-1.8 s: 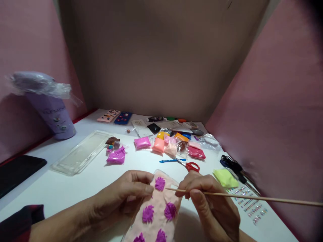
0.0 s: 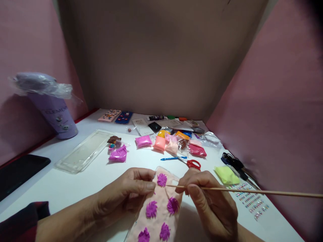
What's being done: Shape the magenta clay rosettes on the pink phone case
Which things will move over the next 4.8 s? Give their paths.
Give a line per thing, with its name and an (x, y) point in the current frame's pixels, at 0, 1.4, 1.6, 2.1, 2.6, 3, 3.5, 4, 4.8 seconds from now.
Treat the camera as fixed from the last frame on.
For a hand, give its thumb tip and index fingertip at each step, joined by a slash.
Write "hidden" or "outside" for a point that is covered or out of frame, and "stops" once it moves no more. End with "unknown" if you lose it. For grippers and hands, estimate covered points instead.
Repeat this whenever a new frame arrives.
left hand: (160, 186)/(166, 186) (159, 186)/(162, 190) (159, 186)/(161, 190) (158, 187)/(162, 189) (158, 187)/(161, 189) (159, 188)/(162, 189) (159, 187)/(157, 190) stops

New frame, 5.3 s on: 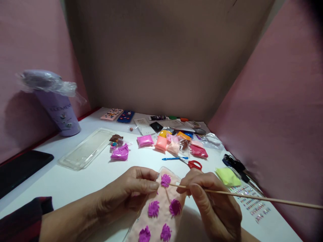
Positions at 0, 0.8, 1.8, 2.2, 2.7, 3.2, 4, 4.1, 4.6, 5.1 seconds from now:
long wooden skewer: (248, 196) (246, 198) (245, 199) (244, 199) (245, 201) stops
right hand: (196, 186)/(189, 191) (195, 190)/(187, 194) (192, 190)/(183, 194) (193, 188)/(184, 192) (193, 191)/(183, 194) (193, 191)/(185, 195) (192, 190)/(183, 192) stops

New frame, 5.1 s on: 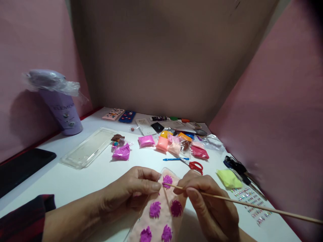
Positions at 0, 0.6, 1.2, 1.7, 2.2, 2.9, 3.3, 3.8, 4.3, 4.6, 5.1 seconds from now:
pink phone case with magenta clay rosettes: (163, 212) (162, 212) (162, 212) (162, 211) (162, 212) (162, 212) (162, 209) (164, 206) stops
long wooden skewer: (246, 204) (246, 203) (246, 204) (246, 203) (246, 204) (256, 197) (274, 190) (276, 198) (237, 206) (237, 204) (225, 199)
left hand: (165, 187)/(163, 189) (164, 186)/(164, 188) (164, 185)/(164, 187) (164, 187)/(167, 188) (163, 187)/(163, 189) (162, 187)/(163, 190) (160, 182)/(162, 183) (160, 179)/(162, 180) (164, 180)/(164, 179) (162, 179)/(162, 181) (162, 177)/(158, 184)
right hand: (192, 191)/(183, 192) (195, 190)/(187, 193) (193, 192)/(184, 193) (193, 191)/(185, 195) (193, 192)/(186, 195) (210, 189)/(199, 195) (221, 175)/(204, 174) (202, 165)/(190, 163) (184, 165)/(180, 169) (183, 166)/(181, 170) (191, 166)/(184, 164)

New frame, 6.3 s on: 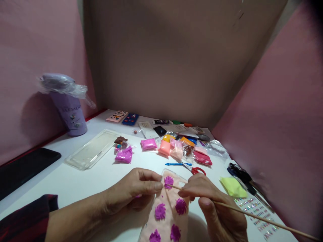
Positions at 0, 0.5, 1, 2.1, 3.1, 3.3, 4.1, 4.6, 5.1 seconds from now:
right hand: (202, 198)/(185, 193) (199, 198)/(182, 191) (201, 198)/(185, 195) (195, 198)/(181, 194) (201, 199)/(186, 195) (199, 199)/(185, 196) (196, 197)/(182, 193) (199, 197)/(185, 195) (200, 198)/(186, 196)

